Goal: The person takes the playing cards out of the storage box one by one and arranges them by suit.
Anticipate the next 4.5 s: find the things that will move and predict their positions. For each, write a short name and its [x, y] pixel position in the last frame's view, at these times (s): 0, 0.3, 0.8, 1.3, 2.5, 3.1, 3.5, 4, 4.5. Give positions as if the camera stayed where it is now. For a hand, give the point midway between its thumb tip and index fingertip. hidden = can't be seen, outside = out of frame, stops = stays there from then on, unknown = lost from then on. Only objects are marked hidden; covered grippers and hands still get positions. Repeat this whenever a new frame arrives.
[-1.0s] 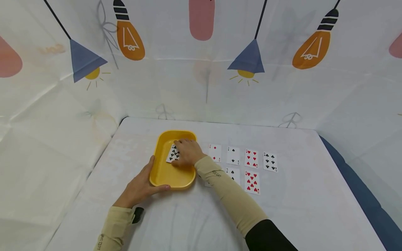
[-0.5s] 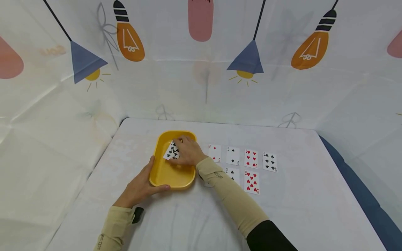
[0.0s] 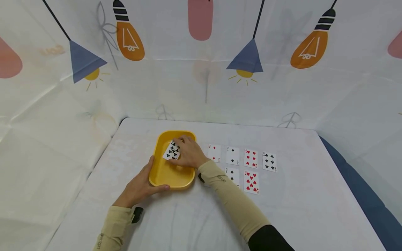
ten of clubs playing card: [172, 151] [173, 151] [175, 153] [181, 152] [213, 161] [236, 163] [246, 167] [260, 173] [270, 181]
right hand: [170, 151] [170, 151] [172, 153] [178, 153] [211, 162] [235, 165] [246, 169] [261, 175] [268, 182]

